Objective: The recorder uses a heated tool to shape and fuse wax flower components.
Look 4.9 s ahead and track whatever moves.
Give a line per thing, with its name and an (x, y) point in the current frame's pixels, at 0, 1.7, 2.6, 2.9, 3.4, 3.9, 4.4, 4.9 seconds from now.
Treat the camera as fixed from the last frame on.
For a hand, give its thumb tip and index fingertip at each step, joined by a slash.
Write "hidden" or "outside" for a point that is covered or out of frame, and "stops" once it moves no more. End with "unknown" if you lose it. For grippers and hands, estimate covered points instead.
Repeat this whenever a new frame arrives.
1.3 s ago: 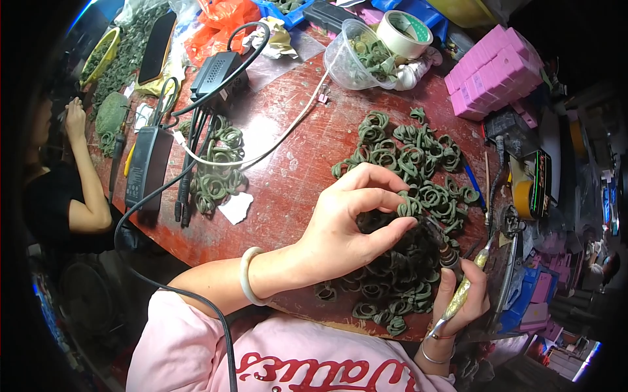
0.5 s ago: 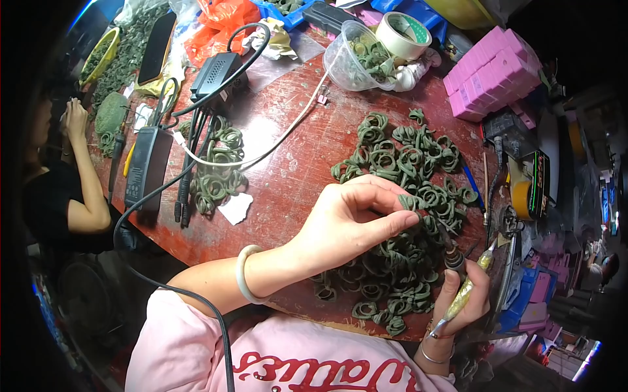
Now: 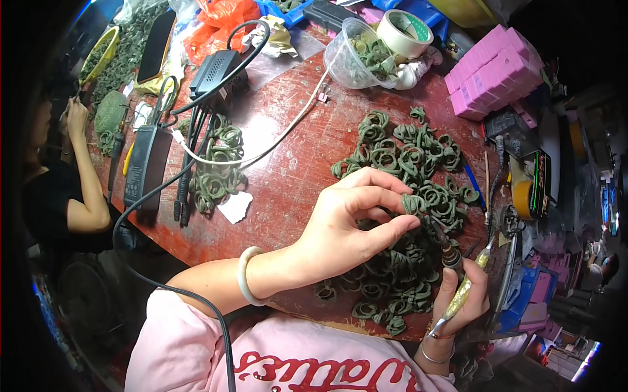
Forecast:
green wax ring piece: (413, 205) (413, 206) (423, 219) (422, 220) (425, 223) stops
soldering iron: (450, 256) (463, 267) (513, 291) (485, 278) (500, 282) (500, 283) (504, 304) (501, 304)
yellow-handled carving tool: (461, 293) (469, 300) (489, 263) (474, 259) (481, 261) (487, 259) (485, 276) (485, 277)
left hand: (403, 223)/(406, 211) (399, 221)/(404, 209) (411, 241)/(415, 226) (411, 243)/(413, 229) (411, 246)/(416, 234) stops
right hand: (443, 267)/(463, 259) (457, 278)/(470, 269) (471, 259)/(470, 239) (442, 250)/(454, 238) (446, 252)/(458, 244) (453, 245)/(467, 239) (445, 264)/(461, 257) (447, 259)/(463, 255)

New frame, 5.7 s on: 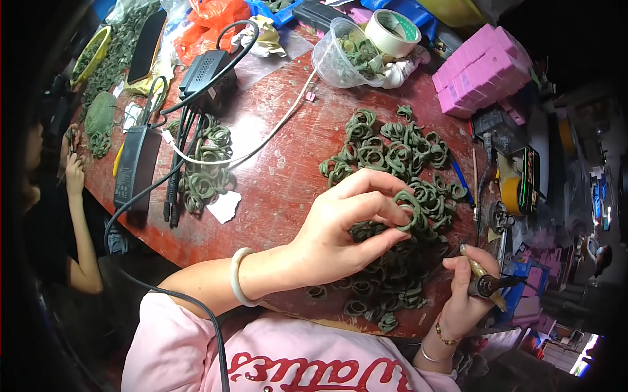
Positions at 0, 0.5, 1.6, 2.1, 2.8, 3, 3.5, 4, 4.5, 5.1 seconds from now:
green wax ring piece: (407, 211) (411, 226) (414, 232) (411, 221) (409, 218) (408, 220) (409, 223) (410, 220) (409, 212) (405, 202)
soldering iron: (487, 285) (476, 289) (480, 288) (472, 263) (446, 257) (444, 256) (441, 254) (450, 256) (456, 258) (445, 253)
yellow-handled carving tool: (479, 271) (465, 270) (473, 266) (488, 285) (460, 292) (458, 292) (456, 292) (463, 290) (466, 292) (458, 292)
left hand: (398, 237)/(398, 223) (400, 251)/(402, 240) (400, 253)/(404, 242) (397, 231)/(405, 217) (395, 225)/(403, 213) (396, 226)/(404, 214) (395, 227)/(404, 218) (398, 226)/(403, 213) (396, 225)/(403, 215) (394, 224)/(399, 211)
right hand: (461, 260)/(469, 249) (430, 253)/(441, 246) (436, 253)/(445, 250) (451, 256)/(466, 244) (433, 265)/(455, 249) (429, 263)/(453, 248) (427, 262)/(451, 247) (436, 263)/(456, 251) (443, 265)/(461, 253) (432, 261)/(457, 250)

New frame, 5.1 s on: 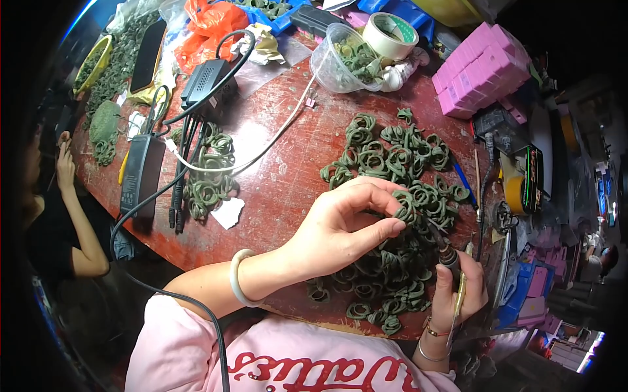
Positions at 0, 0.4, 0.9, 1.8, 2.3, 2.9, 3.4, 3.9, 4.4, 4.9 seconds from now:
soldering iron: (446, 255) (446, 254) (457, 260) (459, 260) (442, 258) (442, 257) (440, 258) (441, 258) (453, 264) (439, 262)
left hand: (394, 228)/(399, 214) (395, 227)/(399, 215) (395, 220)/(399, 211) (398, 234)/(404, 216) (395, 236)/(400, 219) (398, 236)/(400, 218) (395, 235)/(399, 220) (395, 234)/(398, 216) (396, 224)/(404, 209) (383, 194)/(401, 200)

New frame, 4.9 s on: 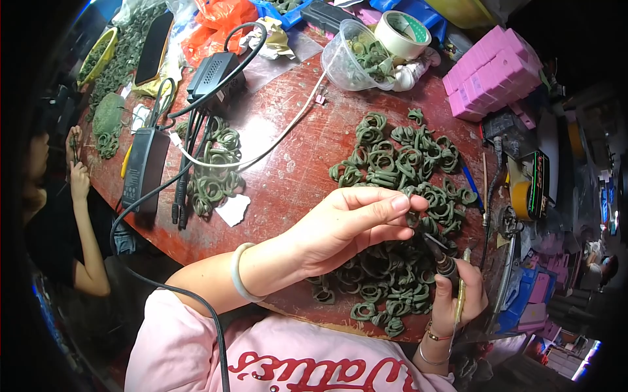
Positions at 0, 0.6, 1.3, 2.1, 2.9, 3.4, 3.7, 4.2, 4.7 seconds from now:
green wax ring piece: (411, 208) (417, 212) (409, 209) (409, 211) (408, 207) (411, 215) (413, 223) stops
soldering iron: (446, 266) (459, 269) (450, 264) (449, 261) (471, 268) (468, 260) (456, 257) stops
yellow-handled carving tool: (460, 299) (469, 300) (461, 300) (460, 297) (475, 303) (477, 297) (469, 293) stops
left hand: (394, 196)/(412, 203) (405, 237)/(409, 223) (403, 234)/(407, 221) (404, 236)/(409, 221) (388, 188)/(413, 181) (392, 191)/(419, 198) (398, 197)/(421, 205) stops
right hand: (431, 274)/(455, 259) (445, 276)/(464, 264) (435, 272)/(459, 260) (433, 268)/(458, 257) (458, 276)/(472, 265) (457, 269)/(471, 258) (442, 265)/(463, 255) stops

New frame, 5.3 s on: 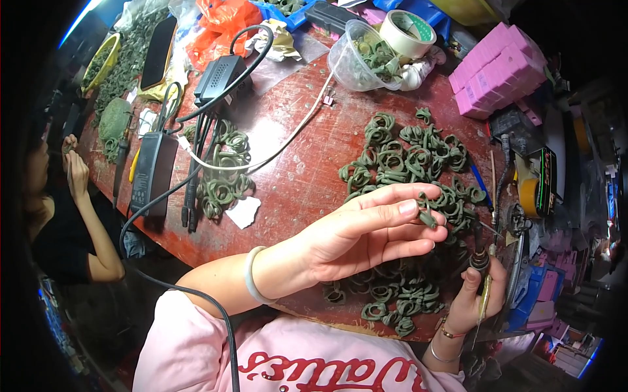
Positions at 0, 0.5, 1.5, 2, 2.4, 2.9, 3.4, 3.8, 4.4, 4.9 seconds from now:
green wax ring piece: (427, 212) (425, 213) (426, 220) (427, 223) (427, 225) (426, 225) (425, 221) (424, 219) (426, 225) (426, 224)
soldering iron: (479, 260) (472, 261) (460, 257) (459, 258) (459, 258) (465, 262) (471, 266) (470, 265) (461, 258) (459, 257)
yellow-handled carving tool: (486, 293) (481, 295) (473, 294) (472, 294) (471, 294) (475, 297) (479, 300) (478, 299) (472, 295) (471, 294)
right hand: (466, 267)/(481, 258) (459, 267)/(478, 258) (446, 264)/(470, 254) unknown

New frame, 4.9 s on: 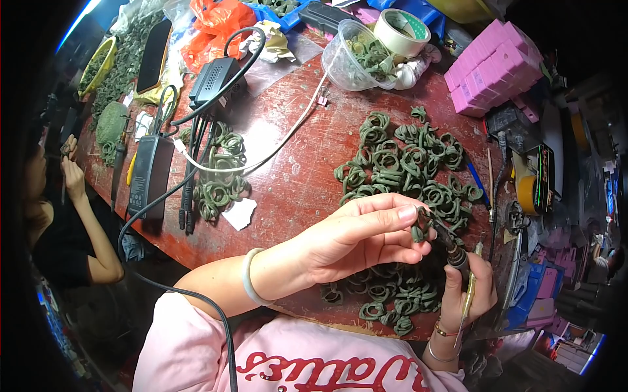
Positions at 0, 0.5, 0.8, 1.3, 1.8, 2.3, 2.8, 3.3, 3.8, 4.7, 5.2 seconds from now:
green wax ring piece: (421, 223) (422, 219) (417, 216) (416, 216) (412, 227) (418, 239) (418, 243) (414, 235) (415, 238) (421, 242) (417, 227)
soldering iron: (456, 256) (468, 262) (461, 260) (490, 258) (505, 297) (485, 299) (512, 295) (496, 299) (490, 296) (510, 290) (456, 263)
yellow-handled carving tool: (469, 293) (477, 296) (472, 295) (494, 292) (481, 267) (470, 272) (490, 268) (477, 272) (474, 272) (491, 268) (471, 291)
left hand: (404, 206)/(424, 207) (417, 232)/(426, 207) (409, 237)/(419, 202) (411, 234)/(412, 205) (412, 239)/(411, 221) (412, 248)/(414, 233) (415, 252)/(418, 239) (414, 247)/(418, 227) (415, 251)/(419, 232) (405, 252)/(416, 235) (403, 234)/(408, 218)
right hand: (441, 264)/(466, 254) (453, 268)/(473, 259) (446, 267)/(470, 257) (476, 260)/(488, 250) (460, 262)/(462, 244) (445, 260)/(448, 246) (464, 260)/(466, 246) (454, 263)/(457, 245) (448, 263)/(453, 246) (468, 263)/(472, 245) (447, 273)/(465, 256)

